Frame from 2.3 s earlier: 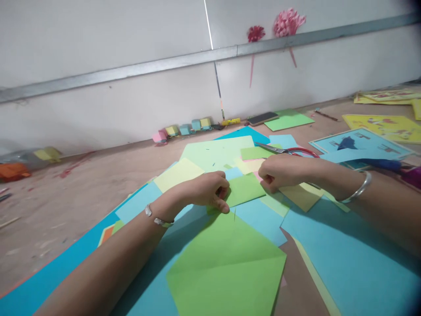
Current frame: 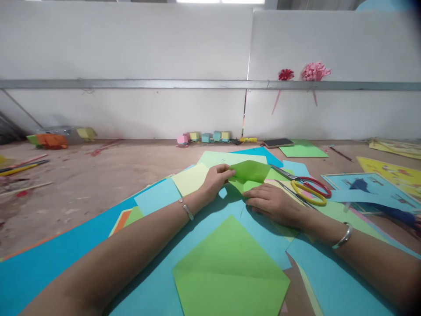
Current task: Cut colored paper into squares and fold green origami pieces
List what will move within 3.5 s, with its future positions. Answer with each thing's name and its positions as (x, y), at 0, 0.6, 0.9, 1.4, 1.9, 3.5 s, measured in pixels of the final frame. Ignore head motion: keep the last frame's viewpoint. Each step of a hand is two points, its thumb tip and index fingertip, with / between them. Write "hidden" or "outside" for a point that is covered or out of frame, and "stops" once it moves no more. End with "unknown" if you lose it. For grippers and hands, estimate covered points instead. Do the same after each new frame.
green creased paper square: (249, 177) (247, 192) (253, 182) hidden hidden (254, 181)
green creased paper square: (231, 274) (232, 144) (236, 151) (244, 178) (244, 186) (236, 216)
left hand: (234, 174)/(233, 174) (222, 158)/(221, 155) (226, 161)/(225, 160) (236, 175)/(235, 168) (234, 182)/(232, 175) (217, 256)/(222, 245)
right hand: (252, 206)/(246, 206) (251, 212)/(242, 196) (251, 205)/(243, 199) (263, 187)/(260, 171) (260, 208)/(248, 205) (241, 233)/(250, 238)

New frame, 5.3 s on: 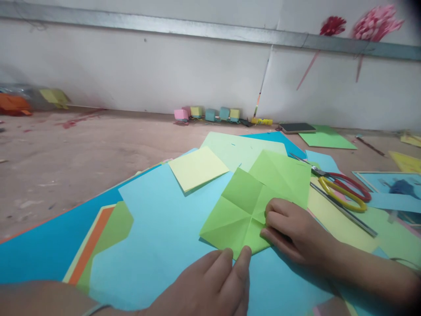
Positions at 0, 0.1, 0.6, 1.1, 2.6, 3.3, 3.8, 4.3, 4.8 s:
green creased paper square: (251, 216) (251, 216) (251, 216) (251, 215) (251, 216) (263, 213) (254, 210) (252, 225) (248, 220)
left hand: (231, 281)/(247, 277) (232, 280)/(246, 275) (230, 277)/(244, 273) (254, 301)/(251, 260) (253, 303)/(246, 273) outside/(256, 260) (251, 274)/(252, 243) outside/(243, 261) outside/(244, 265)
right hand: (265, 227)/(277, 239) (264, 226)/(277, 240) (264, 226)/(277, 239) (266, 225)/(280, 234) (280, 233)/(282, 237) (280, 271)/(275, 274) (322, 227)/(288, 213) (290, 288)/(276, 283) (288, 244)/(289, 258)

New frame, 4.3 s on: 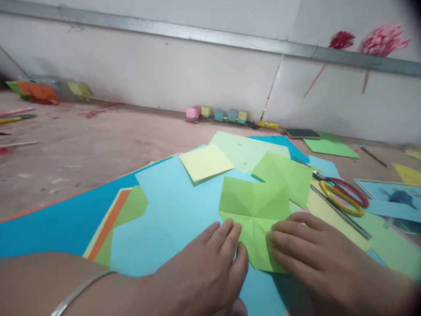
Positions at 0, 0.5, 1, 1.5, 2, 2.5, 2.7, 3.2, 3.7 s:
green creased paper square: (253, 216) (250, 212) stops
left hand: (246, 306)/(243, 248) (243, 311)/(244, 252) (239, 305)/(243, 267) (234, 290)/(244, 271) (232, 292)/(254, 255) unknown
right hand: (285, 267)/(273, 266) (286, 235)/(286, 246) (265, 221)/(273, 226) (257, 217)/(273, 223) (257, 216)/(273, 222) (255, 217)/(273, 222) (255, 219)/(273, 221) (255, 221)/(271, 219) (266, 226)/(276, 210)

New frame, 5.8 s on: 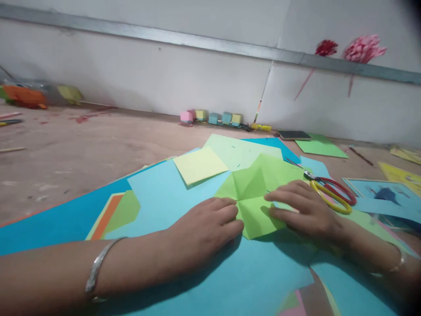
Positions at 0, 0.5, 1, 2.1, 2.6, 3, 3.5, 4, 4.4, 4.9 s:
green creased paper square: (248, 202) (248, 213) (244, 210) (244, 209) (244, 210) (245, 208) (245, 209) (246, 209) (248, 210) (242, 212)
right hand: (279, 213)/(271, 216) (264, 244)/(271, 243) (257, 221)/(270, 228) (253, 218)/(267, 226) (253, 216)/(266, 224) (254, 218)/(264, 224) (245, 227)/(264, 222) (272, 223)/(282, 210) (272, 211)/(279, 206) (277, 212)/(258, 208)

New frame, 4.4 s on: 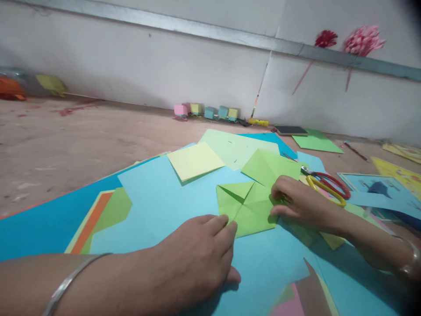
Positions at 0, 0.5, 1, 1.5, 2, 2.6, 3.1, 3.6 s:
green creased paper square: (245, 205) (239, 207) (238, 214) (240, 214) (238, 212) stops
left hand: (241, 276)/(225, 249) (216, 208)/(214, 220) (218, 262)/(223, 260) (222, 271)/(237, 255) (222, 269)/(235, 259) (237, 278)/(228, 269) (239, 297)/(240, 245) (236, 289)/(242, 242)
right hand: (269, 206)/(276, 201) (274, 208)/(255, 204) (265, 227)/(259, 232) (257, 218)/(257, 222) (251, 214)/(254, 220) (246, 216)/(255, 216) (245, 217)/(256, 217) (245, 227)/(258, 214)

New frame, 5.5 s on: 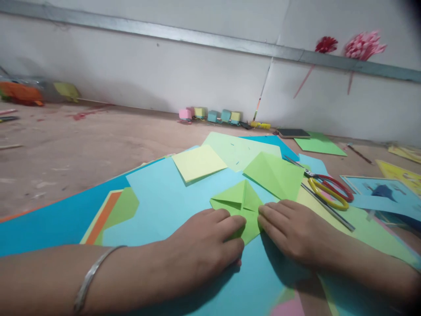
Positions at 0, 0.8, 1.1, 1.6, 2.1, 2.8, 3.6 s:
left hand: (246, 257)/(234, 250) (220, 214)/(220, 229) (225, 207)/(221, 213) (227, 204)/(227, 197) (228, 210)/(230, 188) (235, 198)/(226, 196) (250, 213)/(245, 208)
right hand: (269, 224)/(261, 230) (258, 218)/(256, 221) (257, 206)/(257, 209) (258, 209)/(254, 205) (258, 208)/(253, 185) (262, 201)/(268, 214) (258, 204)/(258, 208)

